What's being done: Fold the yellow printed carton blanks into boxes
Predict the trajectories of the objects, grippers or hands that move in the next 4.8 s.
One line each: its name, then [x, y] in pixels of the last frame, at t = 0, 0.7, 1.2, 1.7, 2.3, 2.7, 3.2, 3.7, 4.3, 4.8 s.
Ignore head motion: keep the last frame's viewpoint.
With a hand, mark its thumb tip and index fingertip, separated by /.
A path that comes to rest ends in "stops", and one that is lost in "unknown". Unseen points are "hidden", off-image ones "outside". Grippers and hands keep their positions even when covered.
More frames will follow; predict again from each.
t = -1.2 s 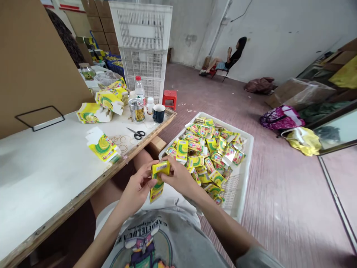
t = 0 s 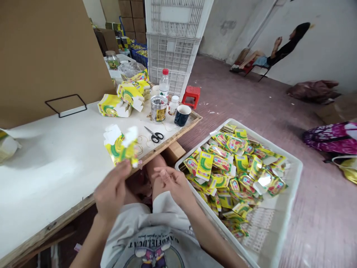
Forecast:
yellow printed carton: [124, 147] [163, 175] [170, 179] [174, 192] [172, 189] [172, 188] hidden hidden hidden hidden
yellow printed carton: hidden [121, 147] [121, 147] [121, 147] [121, 147] [121, 147] [117, 145] [154, 162] [157, 177] [164, 193]
left hand: [131, 175]/[137, 166] [165, 184]/[169, 175] [166, 182]/[157, 164] [172, 191]/[169, 169] [170, 186]/[172, 173] [173, 183]/[172, 171] [130, 162]/[126, 151] [150, 183]/[147, 165] [158, 175]/[162, 169] [163, 192]/[165, 177]
right hand: [160, 169]/[154, 173] [166, 186]/[165, 179] [176, 186]/[176, 169] [180, 180]/[178, 185] [177, 183]/[175, 172] [176, 180]/[174, 172] [185, 180]/[185, 179] [156, 169]/[159, 166] [163, 181]/[163, 185] [173, 184]/[168, 187]

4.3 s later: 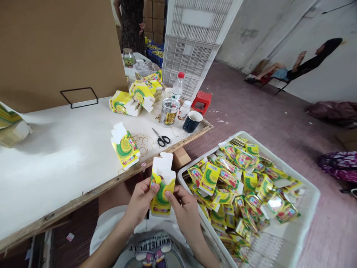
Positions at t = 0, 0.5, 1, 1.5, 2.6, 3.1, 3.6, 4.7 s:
yellow printed carton: [162, 187] [168, 207] [172, 198] [170, 197] [247, 248] stops
yellow printed carton: [125, 147] [125, 147] [125, 147] [125, 147] [169, 176] [155, 190] [163, 191] [167, 204]
left hand: [162, 184]/[166, 177] [165, 203]/[169, 187] [168, 195]/[174, 181] [170, 195]/[174, 177] [159, 201]/[160, 180] [157, 191]/[164, 186] [162, 189]/[154, 173] [166, 197]/[170, 184]
right hand: [166, 190]/[166, 194] [176, 196]/[171, 198] [180, 191]/[176, 180] [174, 191]/[174, 180] [174, 181]/[173, 179] [164, 193]/[164, 192] [169, 192]/[172, 186] [172, 194]/[172, 183]

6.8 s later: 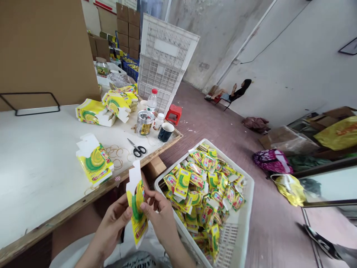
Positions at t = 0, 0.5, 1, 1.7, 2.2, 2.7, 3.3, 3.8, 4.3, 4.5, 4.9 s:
yellow printed carton: [137, 205] [135, 217] [133, 217] [142, 202] [142, 220] [141, 211] [149, 213] hidden hidden hidden hidden
yellow printed carton: [95, 160] [95, 160] [95, 160] [95, 160] [95, 160] [95, 160] [95, 160] [94, 160] [136, 183] [126, 201] [130, 197]
left hand: [134, 208]/[141, 192] [137, 207]/[146, 195] [137, 206]/[145, 198] [137, 204]/[135, 183] [142, 212]/[144, 190] [142, 208]/[146, 189] [146, 205]/[147, 189] [103, 182]/[102, 171] [121, 209]/[123, 191] [118, 202]/[132, 188] [129, 194]/[133, 190]
right hand: [139, 203]/[142, 192] [146, 203]/[145, 189] [143, 204]/[140, 208] [149, 200]/[151, 185] [155, 192]/[151, 187] [148, 202]/[149, 191] [159, 193]/[156, 190] [148, 196]/[147, 197] [142, 190]/[141, 189] [136, 200]/[138, 199] [135, 201]/[136, 204]

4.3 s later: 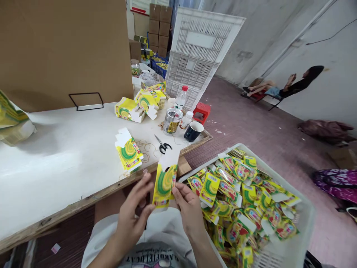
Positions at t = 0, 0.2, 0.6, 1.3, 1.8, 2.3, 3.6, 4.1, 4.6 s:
yellow printed carton: [166, 179] [157, 194] [159, 191] [167, 214] [165, 206] [168, 206] hidden hidden hidden
yellow printed carton: [128, 150] [128, 150] [128, 150] [128, 150] [128, 150] [128, 150] [130, 150] [163, 174] [162, 197]
left hand: [152, 200]/[154, 184] [151, 193]/[162, 183] [159, 188]/[161, 185] [166, 212]/[166, 184] [166, 202]/[168, 185] [169, 201]/[167, 185] [138, 166]/[136, 153] [157, 207]/[170, 199] [158, 197]/[168, 187]
right hand: [170, 187]/[169, 185] [166, 195]/[166, 194] [164, 196]/[164, 199] [179, 192]/[176, 192] [172, 198]/[171, 185] [173, 196]/[173, 185] [201, 201]/[199, 199] [175, 184]/[170, 183] [171, 196]/[169, 195]

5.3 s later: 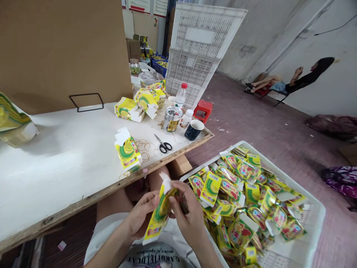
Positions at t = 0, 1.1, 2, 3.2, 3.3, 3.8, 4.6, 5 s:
yellow printed carton: [160, 211] [167, 189] [172, 212] [173, 208] [176, 209] [221, 240] stops
yellow printed carton: [128, 150] [128, 150] [128, 150] [128, 150] [128, 150] [127, 148] [163, 197] [164, 195]
left hand: [162, 196]/[174, 197] [165, 187]/[167, 189] [172, 213]/[171, 183] [175, 205]/[175, 186] [177, 206]/[177, 187] [132, 165]/[134, 159] [159, 195]/[171, 185] [162, 190]/[171, 185]
right hand: [174, 197]/[172, 186] [169, 197]/[172, 212] [183, 193]/[178, 184] [177, 193]/[175, 187] [183, 193]/[180, 188] [185, 203]/[183, 202] [170, 197]/[168, 196] [179, 196]/[177, 192]

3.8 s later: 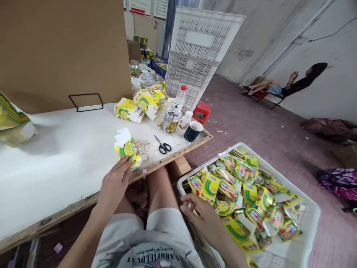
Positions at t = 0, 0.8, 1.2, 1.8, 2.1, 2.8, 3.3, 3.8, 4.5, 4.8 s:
yellow printed carton: [127, 149] [162, 197] [164, 196] [165, 202] [169, 192] [170, 221] [172, 207] [168, 207] [203, 218] hidden
left hand: [132, 166]/[133, 160] [159, 196]/[170, 186] [161, 191]/[171, 186] [168, 194]/[175, 196] [165, 194]/[166, 198] [170, 218]/[169, 198] [169, 204]/[174, 189] [170, 204]/[173, 185] [159, 187]/[165, 174] [134, 167]/[136, 158]
right hand: [184, 204]/[182, 203] [169, 198]/[167, 197] [178, 197]/[176, 193] [181, 195]/[182, 185] [166, 199]/[165, 207] [181, 198]/[179, 206] [179, 200]/[175, 189] [173, 197]/[175, 187] [201, 196]/[200, 197] [195, 201]/[193, 200]

